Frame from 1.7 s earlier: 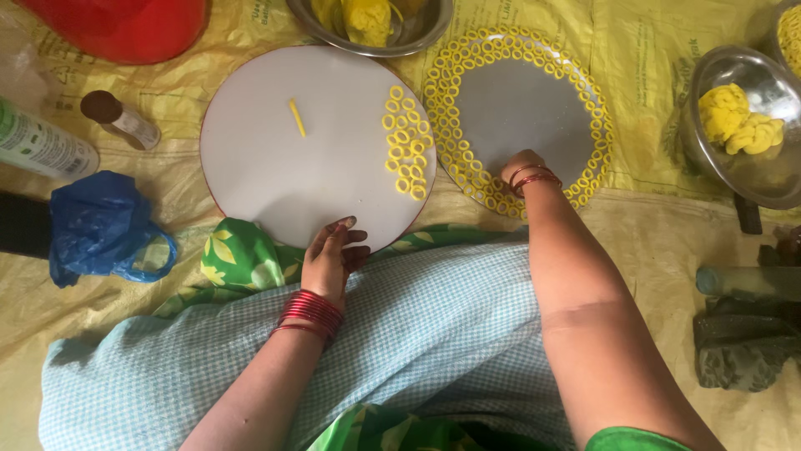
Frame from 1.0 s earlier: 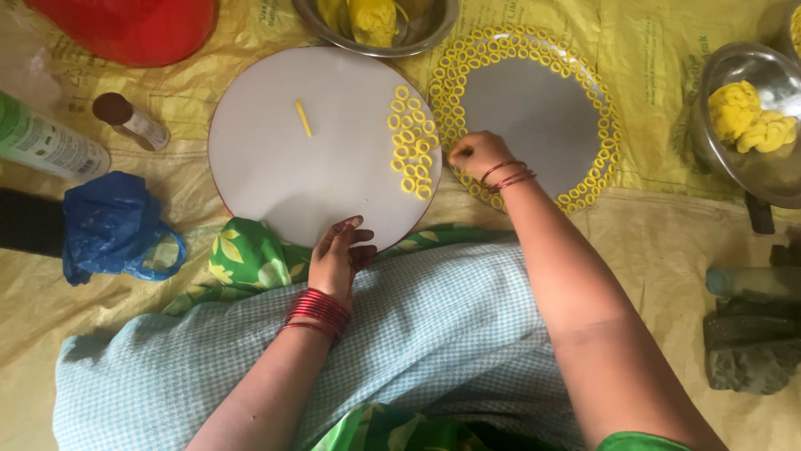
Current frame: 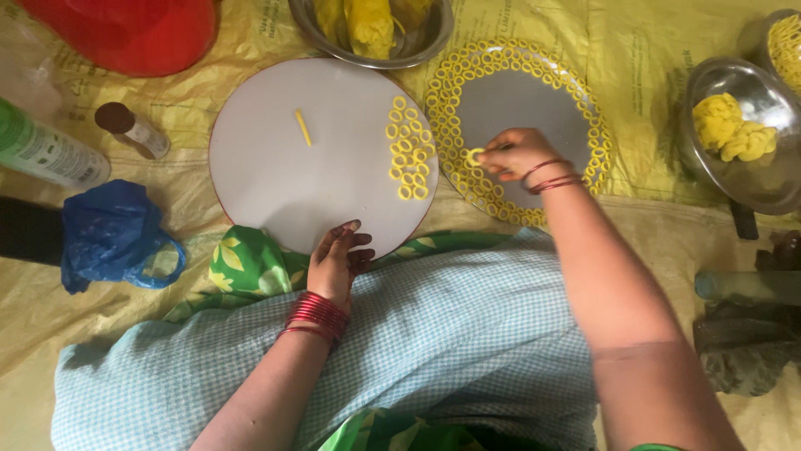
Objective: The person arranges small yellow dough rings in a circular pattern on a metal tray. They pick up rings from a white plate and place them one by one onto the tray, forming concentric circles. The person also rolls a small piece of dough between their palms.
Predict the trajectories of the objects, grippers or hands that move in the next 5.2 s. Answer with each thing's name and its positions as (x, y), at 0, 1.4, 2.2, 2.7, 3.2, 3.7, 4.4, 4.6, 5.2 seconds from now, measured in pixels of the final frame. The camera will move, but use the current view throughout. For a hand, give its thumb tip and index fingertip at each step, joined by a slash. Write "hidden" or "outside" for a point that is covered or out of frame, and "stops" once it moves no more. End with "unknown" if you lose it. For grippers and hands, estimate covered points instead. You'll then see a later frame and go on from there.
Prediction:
yellow dough ring: (474, 157) (510, 190) stops
yellow dough ring: (421, 179) (421, 179) (421, 179) (419, 177) (492, 147) (527, 192) (523, 196) stops
right hand: (482, 157)/(486, 152) (516, 186)/(511, 183) (422, 173)/(413, 161) (422, 176)/(414, 171) (495, 154)/(498, 148) (532, 189)/(532, 188) (534, 191)/(527, 189) (530, 182)/(527, 181) (513, 159)/(515, 153)

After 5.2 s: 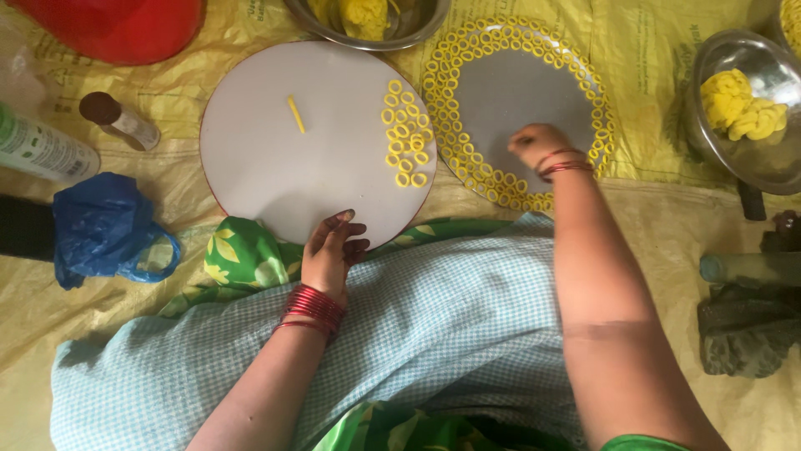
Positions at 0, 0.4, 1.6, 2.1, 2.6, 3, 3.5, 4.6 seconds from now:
right hand: (512, 147)/(514, 141) (589, 208)/(591, 215) (573, 223)/(577, 226) (561, 209)/(568, 204) (561, 216)/(573, 216) (557, 220)/(566, 218) (561, 216)/(572, 216) (540, 216)/(541, 222)

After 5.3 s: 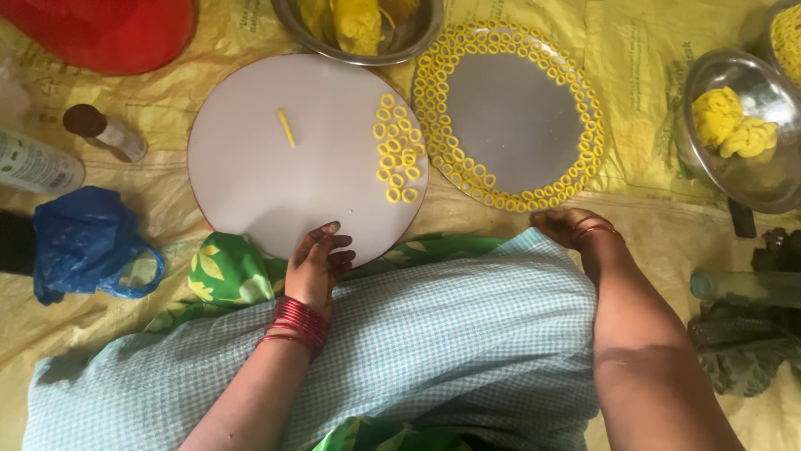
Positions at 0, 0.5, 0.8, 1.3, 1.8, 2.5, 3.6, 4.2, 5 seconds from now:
yellow dough ring: (409, 195) (409, 195) (409, 195) (409, 195) (414, 193) (513, 184) (510, 189) stops
left hand: (329, 233)/(338, 228) (328, 231)/(337, 224) (328, 230)/(336, 223) (321, 225)/(328, 218) (315, 226)/(322, 220) (317, 229)/(326, 222) stops
right hand: (537, 221)/(544, 231) (533, 221)/(524, 226) (525, 195)/(522, 204) (415, 183)/(418, 180) (418, 190)/(422, 186) (515, 179)/(516, 176) (515, 172)/(514, 172) (403, 198)/(392, 197) (415, 198)/(411, 194)

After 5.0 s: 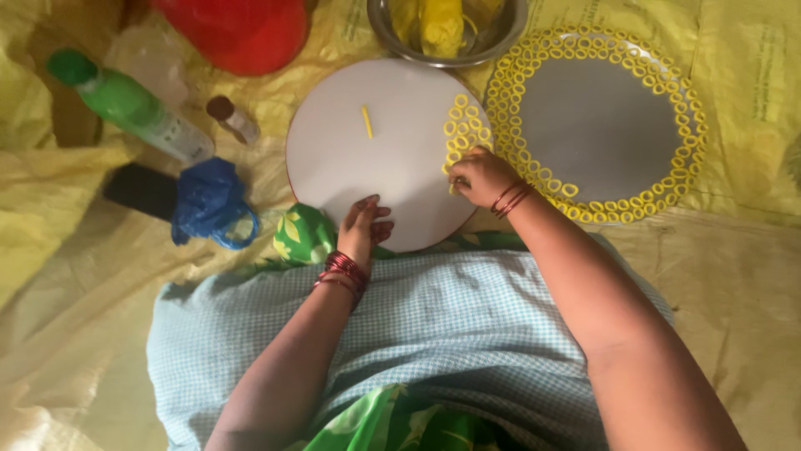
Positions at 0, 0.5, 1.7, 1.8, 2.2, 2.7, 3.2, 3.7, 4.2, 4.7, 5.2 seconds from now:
yellow dough ring: (454, 188) (569, 165) (573, 192) stops
left hand: (371, 204)/(379, 199) (438, 233)/(413, 160) (429, 224)/(411, 164) stops
right hand: (456, 185)/(453, 181) (574, 163)/(576, 151) (576, 189)/(585, 189) (578, 189)/(583, 189) (571, 189)/(571, 185) (601, 193)/(607, 192) (607, 197)/(612, 198) (611, 192)/(622, 192) (596, 195)/(601, 194) (593, 182)/(599, 187) (473, 158)/(480, 157)

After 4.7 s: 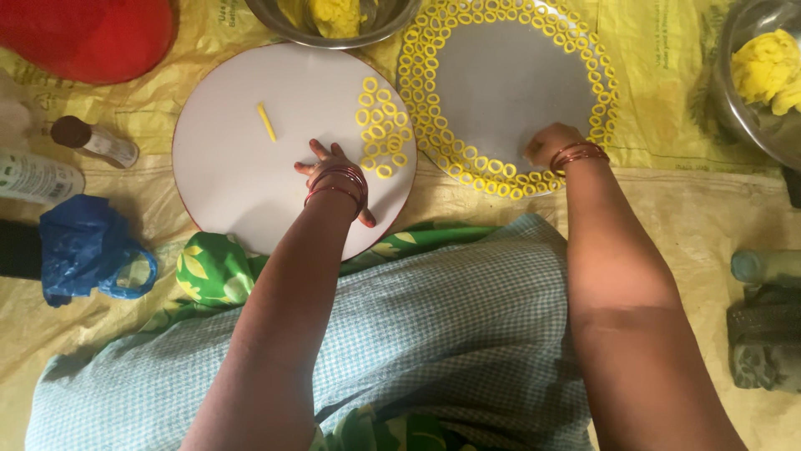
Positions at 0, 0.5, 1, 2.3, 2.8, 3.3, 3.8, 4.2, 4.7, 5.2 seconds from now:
yellow dough ring: (399, 159) (399, 159) (398, 157) (524, 168) stops
yellow dough ring: (384, 170) (384, 170) (384, 170) (384, 170) (384, 170) (384, 170) (387, 168) (452, 121) (543, 153) (541, 162)
left hand: (373, 230)/(349, 172) (371, 230)/(343, 166) (372, 229)/(344, 164) (372, 232)/(344, 164) (373, 231)/(343, 164) (380, 231)/(356, 163) (381, 230)/(355, 162) (383, 230)/(353, 154) (375, 233)/(350, 170) (375, 231)/(349, 166)
right hand: (532, 151)/(539, 154) (405, 147)/(412, 144) (401, 155)/(408, 153) (527, 160)/(542, 154) (534, 152)/(541, 151) (410, 148)/(408, 144) (390, 159)/(392, 159) (458, 118)/(463, 110) (545, 153)/(554, 144) (550, 151)/(564, 153)

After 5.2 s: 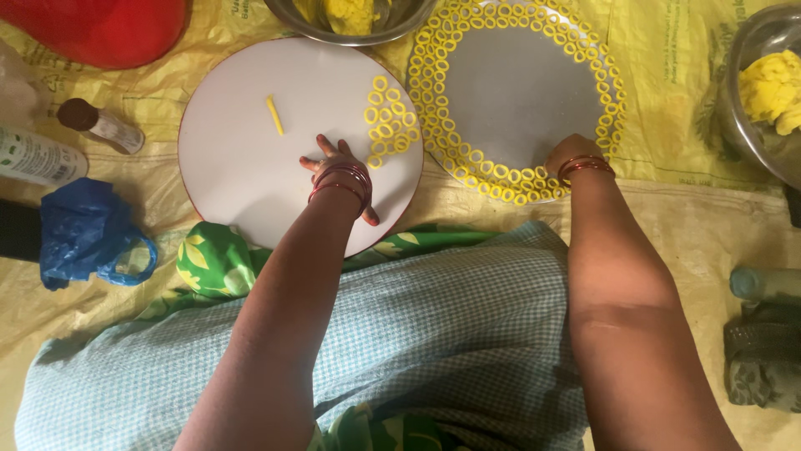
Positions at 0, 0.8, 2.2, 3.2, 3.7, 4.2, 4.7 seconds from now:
yellow dough ring: (376, 162) (376, 162) (556, 161) (558, 173) hidden hidden hidden
yellow dough ring: (402, 143) (402, 143) (402, 143) (402, 143) (402, 143) (406, 144) (433, 131)
right hand: (551, 161)/(565, 164) (466, 130)/(466, 126) (557, 159)/(574, 159) (572, 157)/(590, 158) (438, 132)/(433, 127) (406, 144)/(405, 143) (437, 131)/(434, 122)

